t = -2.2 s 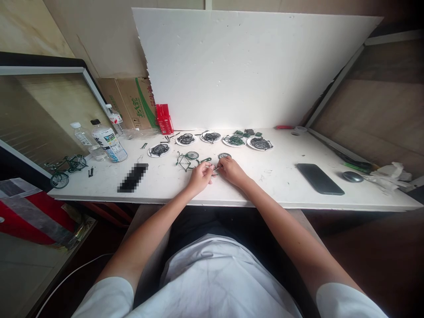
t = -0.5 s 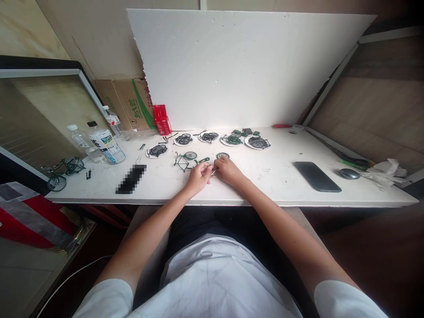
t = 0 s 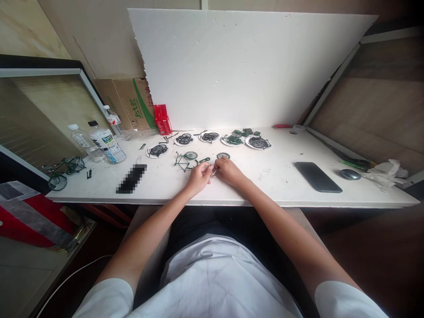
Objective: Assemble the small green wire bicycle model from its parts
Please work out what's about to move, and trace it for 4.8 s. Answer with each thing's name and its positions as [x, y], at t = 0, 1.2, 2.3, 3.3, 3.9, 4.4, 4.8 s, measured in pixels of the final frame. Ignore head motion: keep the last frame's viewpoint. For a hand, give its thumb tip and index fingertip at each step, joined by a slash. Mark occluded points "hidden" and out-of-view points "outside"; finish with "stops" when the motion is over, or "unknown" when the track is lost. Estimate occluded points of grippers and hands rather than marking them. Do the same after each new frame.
left hand: [214, 167]/[212, 169] [214, 167]/[212, 170] [214, 167]/[212, 169] [205, 161]/[202, 165] stops
right hand: [220, 170]/[217, 172] [216, 172]/[217, 173] [216, 171]/[217, 172] [212, 174]/[210, 173] stops

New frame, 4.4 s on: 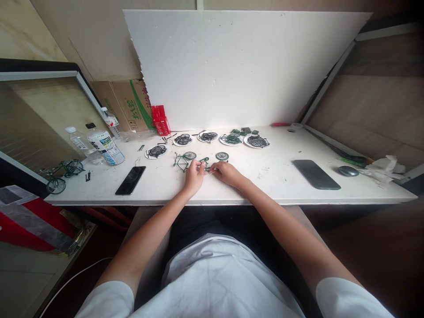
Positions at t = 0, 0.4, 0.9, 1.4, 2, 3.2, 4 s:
thin silver mini screwdriver: hidden hidden [214, 174] [214, 174] [212, 162] stops
right hand: [216, 172]/[210, 173] [218, 173]/[211, 174] [217, 172]/[211, 173] [215, 172]/[211, 173] [215, 160]/[215, 162] stops

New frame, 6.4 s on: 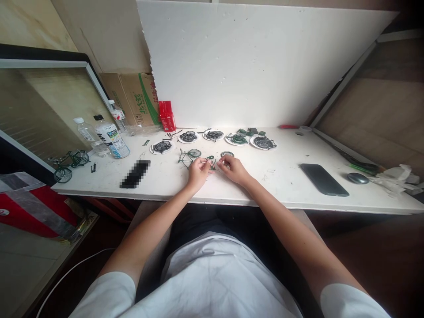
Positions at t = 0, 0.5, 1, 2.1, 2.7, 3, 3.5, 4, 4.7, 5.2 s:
thin silver mini screwdriver: [221, 163] hidden hidden [215, 169] [211, 176] [211, 176] [219, 161] stops
left hand: [212, 160]/[208, 163] [208, 158]/[205, 162] [210, 152]/[205, 156] [209, 157]/[204, 160] [208, 157]/[203, 160] [208, 157]/[203, 161] [213, 158]/[209, 161] [215, 161]/[214, 163] [217, 166]/[218, 166] [218, 166]/[217, 166]
right hand: [218, 163]/[220, 167] [213, 179]/[209, 180] [210, 182]/[206, 183] [213, 173]/[210, 173] [211, 179]/[208, 178] [211, 178]/[209, 178] [218, 163]/[221, 166] [218, 160]/[220, 163] stops

